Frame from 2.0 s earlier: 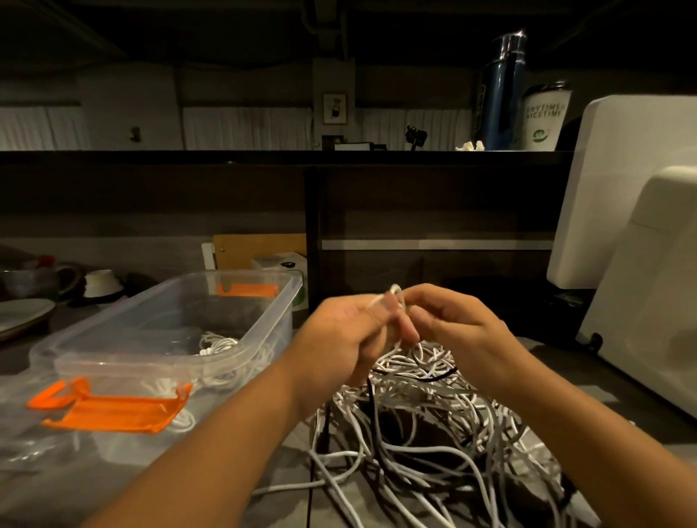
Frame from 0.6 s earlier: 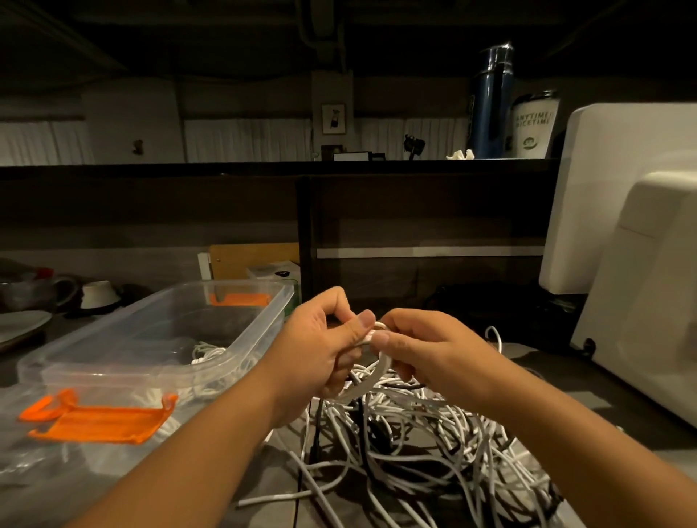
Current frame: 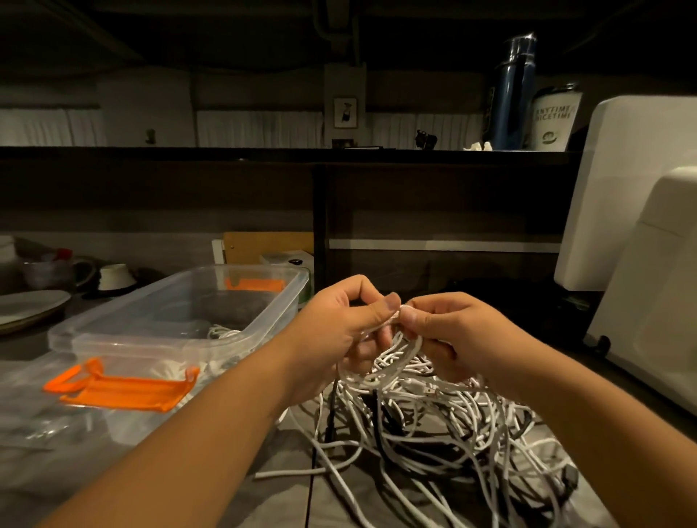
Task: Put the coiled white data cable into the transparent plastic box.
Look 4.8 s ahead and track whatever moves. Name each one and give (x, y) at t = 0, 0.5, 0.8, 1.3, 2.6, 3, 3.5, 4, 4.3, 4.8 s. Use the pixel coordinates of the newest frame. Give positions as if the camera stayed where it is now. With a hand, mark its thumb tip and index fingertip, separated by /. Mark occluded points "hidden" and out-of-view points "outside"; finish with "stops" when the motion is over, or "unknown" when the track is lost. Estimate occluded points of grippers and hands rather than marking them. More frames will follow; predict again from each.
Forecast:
white data cable: (394, 340) (389, 304) (386, 304) (424, 330) (390, 317) (416, 325) (419, 341) (425, 313) (380, 289) (385, 324)
left hand: (399, 299)/(391, 313) (367, 280)/(392, 278) (351, 275)/(363, 285) (395, 281)/(395, 303) (386, 283)/(375, 317) (409, 297)/(402, 333) (443, 356)/(430, 337) (424, 326)/(405, 312) (377, 289)/(367, 290) (388, 325)/(380, 323)
right hand: (399, 313)/(398, 341) (417, 286)/(422, 314) (404, 296)/(407, 323) (433, 274)/(417, 297) (403, 293)/(406, 303) (418, 278)/(414, 296) (411, 299)/(412, 318) (420, 332)/(428, 333) (381, 313)/(381, 343) (401, 316)/(395, 331)

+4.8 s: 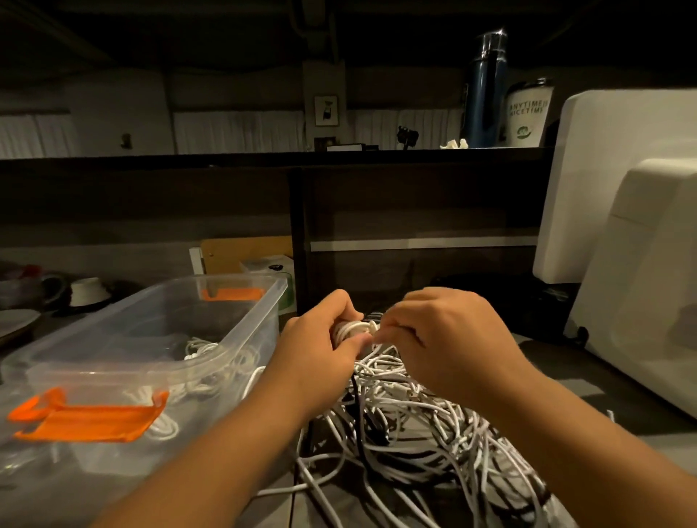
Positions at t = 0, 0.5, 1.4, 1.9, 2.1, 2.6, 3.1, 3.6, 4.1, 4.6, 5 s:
white data cable: (364, 331) (370, 335) (362, 316) (361, 322) (359, 326) (364, 334) (383, 343) (385, 338) (374, 322) (368, 312) (366, 311)
left hand: (368, 331)/(359, 330) (371, 351)/(369, 340) (366, 317)/(355, 316) (362, 325)/(379, 313) (367, 325)/(370, 327) (370, 331)/(373, 332) (393, 351)/(393, 339) (398, 346)/(388, 337) (380, 322)/(380, 315) (362, 308)/(364, 309) (357, 307)/(356, 306)
right hand: (379, 322)/(375, 338) (371, 329)/(372, 326) (375, 303)/(372, 314) (369, 311)/(372, 318) (373, 316)/(371, 321) (369, 311)/(373, 320) (376, 311)/(377, 313) (384, 298)/(384, 321) (393, 301)/(387, 313) (385, 302)/(368, 300) (381, 312)/(358, 299)

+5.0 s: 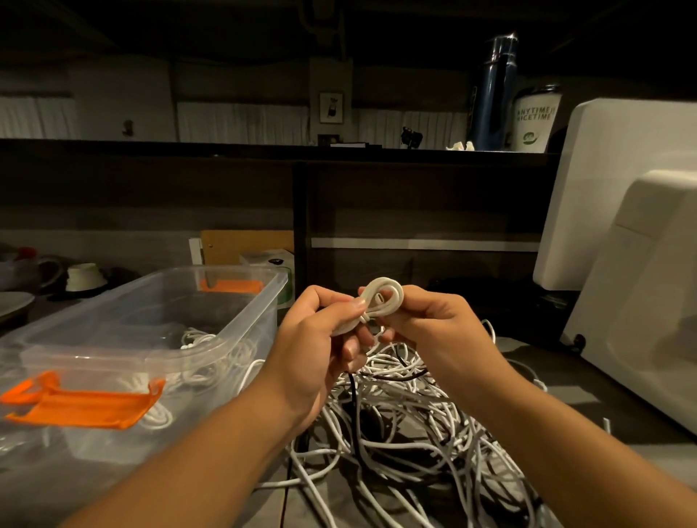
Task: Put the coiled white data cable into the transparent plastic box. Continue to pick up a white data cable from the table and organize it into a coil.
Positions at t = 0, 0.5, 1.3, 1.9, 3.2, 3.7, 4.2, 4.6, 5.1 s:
white data cable: (368, 308) (362, 309) (361, 319) (381, 321) (353, 269) (246, 243) (169, 287) (190, 343) (190, 343)
left hand: (359, 304)/(358, 303) (357, 308)/(364, 311) (362, 310)/(370, 312) (375, 313)/(389, 322) (334, 269)/(326, 254) (218, 249)/(215, 230) (147, 286)/(146, 273) (153, 310)/(153, 299) (176, 288)/(179, 283)
right hand: (383, 310)/(361, 296) (393, 318)/(377, 288) (365, 361)/(353, 345) (376, 332)/(374, 324) (390, 285)/(377, 253) (281, 256)/(269, 231) (185, 299)/(185, 276) (233, 307)/(218, 293) (232, 278)/(217, 279)

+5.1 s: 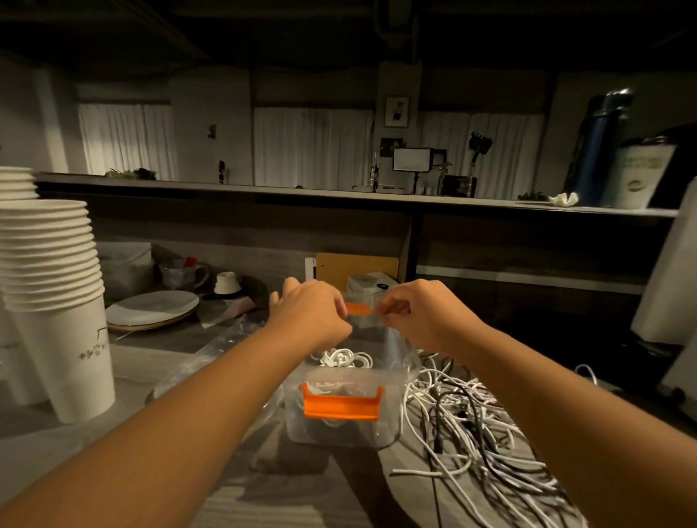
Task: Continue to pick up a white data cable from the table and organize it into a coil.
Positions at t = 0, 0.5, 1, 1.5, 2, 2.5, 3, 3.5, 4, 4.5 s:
white data cable: hidden hidden (489, 405) (526, 334) (508, 339) (478, 318) (501, 321) (504, 333) (558, 330) (517, 328)
left hand: (351, 320)/(350, 316) (478, 333)/(497, 337) (462, 377)/(498, 379) (471, 354)/(484, 350) (493, 353)/(520, 366) (485, 340)/(495, 329) (490, 344)/(482, 331) (487, 339)/(505, 332) (502, 348)/(508, 350) (489, 346)/(468, 320)
right hand: (387, 315)/(375, 314) (491, 331)/(482, 329) (491, 411)/(528, 426) (557, 323)/(539, 342) (555, 322)/(534, 336) (494, 366)/(476, 369) (503, 354)/(488, 381) (484, 385)/(477, 395) (520, 347)/(511, 355) (501, 361)/(504, 370)

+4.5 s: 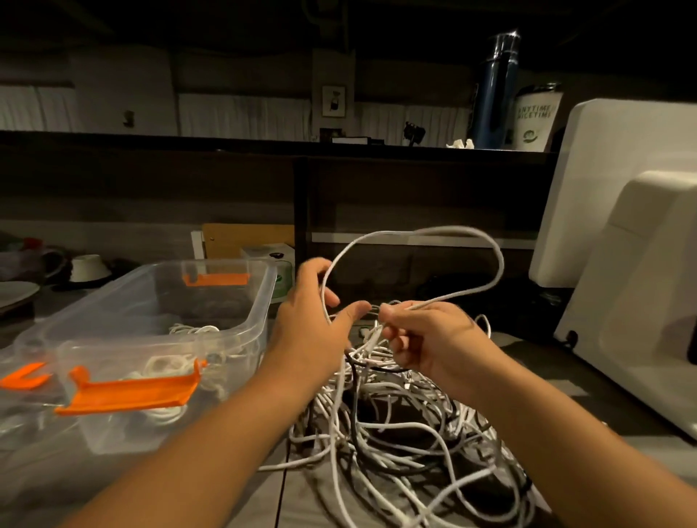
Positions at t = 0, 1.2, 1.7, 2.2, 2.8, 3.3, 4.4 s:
white data cable: (392, 272) (382, 306) (389, 293) (345, 343) (379, 307) (387, 312) (351, 292)
left hand: (362, 298)/(339, 269) (345, 300)/(358, 315) (364, 286)/(387, 316) (341, 242)/(367, 251) (407, 321)/(406, 313) (387, 278)/(436, 312) (410, 321)/(387, 282)
right hand: (377, 315)/(379, 323) (405, 311)/(405, 327) (390, 299)/(382, 303) (343, 360)/(347, 364) (404, 284)/(405, 282) (404, 289)/(388, 298) (388, 351)/(367, 350)

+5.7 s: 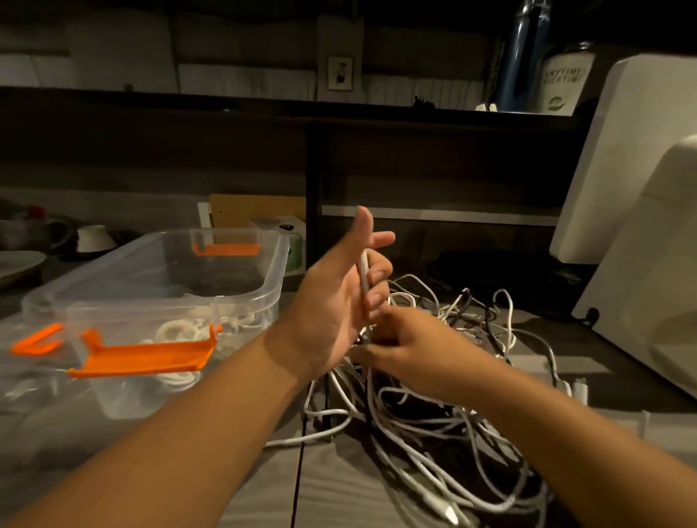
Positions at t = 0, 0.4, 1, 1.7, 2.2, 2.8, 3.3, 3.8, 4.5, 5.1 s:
white data cable: (365, 283) (365, 259) (388, 286) (361, 265) (360, 260) (382, 288) (382, 291) (355, 257) (374, 275) (393, 279)
left hand: (376, 212)/(400, 238) (426, 286)/(404, 243) (432, 299)/(423, 283) (376, 240)/(402, 238) (436, 278)/(399, 241) (412, 348)/(402, 299) (393, 341)/(398, 310) (361, 254)/(365, 293) (365, 256)/(373, 294) (385, 258)/(410, 296)
right hand: (349, 350)/(351, 345) (370, 359)/(367, 343) (420, 265)/(421, 258) (380, 330)/(356, 319) (390, 329)/(399, 342) (386, 293)/(406, 276) (392, 307)/(385, 268) (389, 311)/(393, 312) (416, 261)/(425, 275) (401, 284)/(396, 230)

